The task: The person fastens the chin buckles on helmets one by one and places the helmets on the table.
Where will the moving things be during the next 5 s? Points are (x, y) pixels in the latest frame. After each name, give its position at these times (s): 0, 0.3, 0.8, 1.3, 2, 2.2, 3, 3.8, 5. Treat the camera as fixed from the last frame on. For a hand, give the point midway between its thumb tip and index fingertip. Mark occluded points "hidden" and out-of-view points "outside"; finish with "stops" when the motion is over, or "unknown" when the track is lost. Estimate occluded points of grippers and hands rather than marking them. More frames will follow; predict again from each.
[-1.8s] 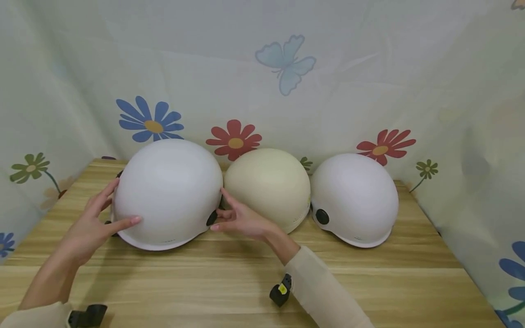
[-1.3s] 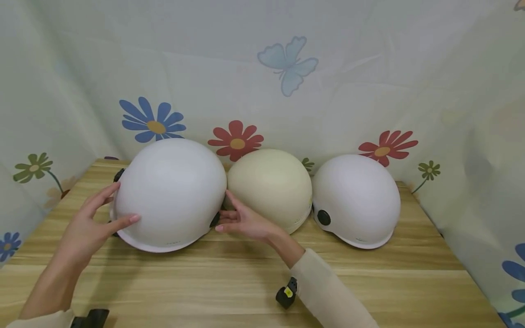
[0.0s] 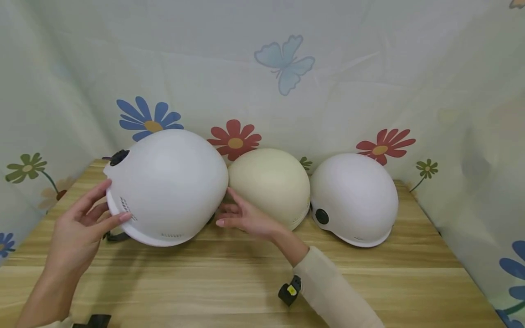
white helmet with red chin buckle: (168, 188) (168, 187) (171, 184) (173, 184) (183, 187) (183, 188) (184, 188) (172, 192) (165, 198)
left hand: (121, 196) (124, 193) (128, 188) (135, 191) (151, 194) (150, 197) (149, 207) (157, 223) (176, 245)

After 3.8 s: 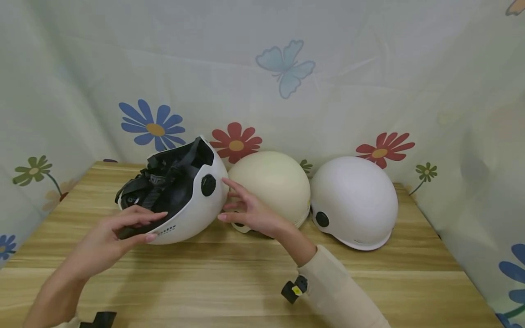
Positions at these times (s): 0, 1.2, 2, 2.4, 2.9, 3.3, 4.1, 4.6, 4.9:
white helmet with red chin buckle: (175, 193) (168, 200) stops
left hand: (160, 224) (179, 246) (152, 220) (115, 193) (100, 183) (97, 177) (105, 181) stops

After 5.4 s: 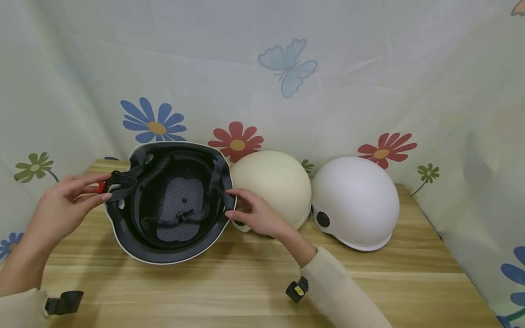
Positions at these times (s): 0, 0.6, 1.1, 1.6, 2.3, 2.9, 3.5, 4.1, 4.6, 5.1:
left hand: (108, 183) (110, 182) (114, 181) (116, 185) (116, 188) (117, 192) (115, 196) (116, 194) (120, 197) (122, 199)
right hand: (223, 203) (223, 203) (223, 204) (223, 204) (218, 190) (183, 217) (176, 223) (177, 218) (181, 216) (183, 218)

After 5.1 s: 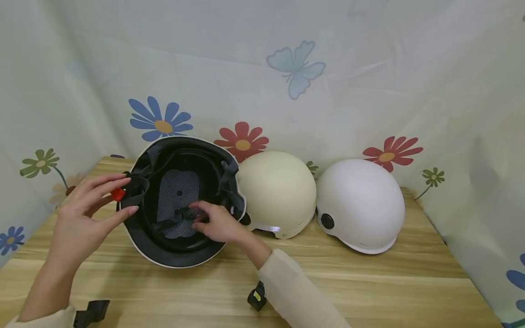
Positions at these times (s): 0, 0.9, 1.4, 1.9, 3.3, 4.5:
white helmet with red chin buckle: (182, 201) (179, 197) stops
left hand: (131, 195) (124, 193) (122, 192) (121, 190) (127, 193) (142, 200)
right hand: (188, 216) (199, 214) (214, 212) (220, 215) (225, 211) (227, 211)

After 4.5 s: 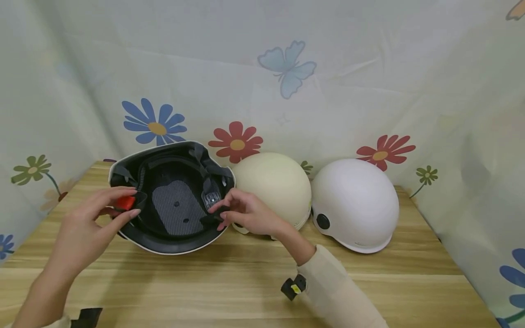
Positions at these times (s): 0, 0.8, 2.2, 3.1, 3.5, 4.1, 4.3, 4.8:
left hand: (135, 203) (141, 204) (153, 201) (163, 203) (164, 203) (163, 202) (165, 202) (161, 200)
right hand: (221, 212) (213, 210) (194, 195) (187, 199) stops

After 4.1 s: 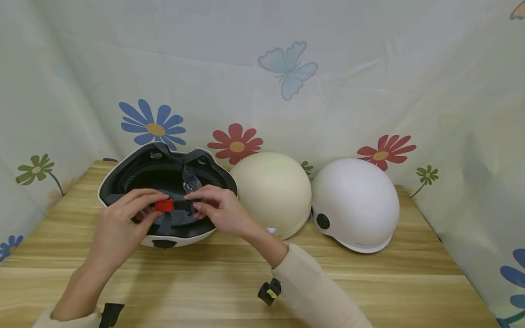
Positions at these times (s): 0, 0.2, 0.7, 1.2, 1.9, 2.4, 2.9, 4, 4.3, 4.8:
left hand: (163, 205) (164, 206) (160, 204) (158, 205) (161, 205) (160, 204) (159, 203) (159, 206) (158, 210) (168, 228)
right hand: (187, 203) (184, 204) (185, 204) (186, 202) (187, 202) (186, 204) (184, 205) (185, 206) (193, 207) (215, 203)

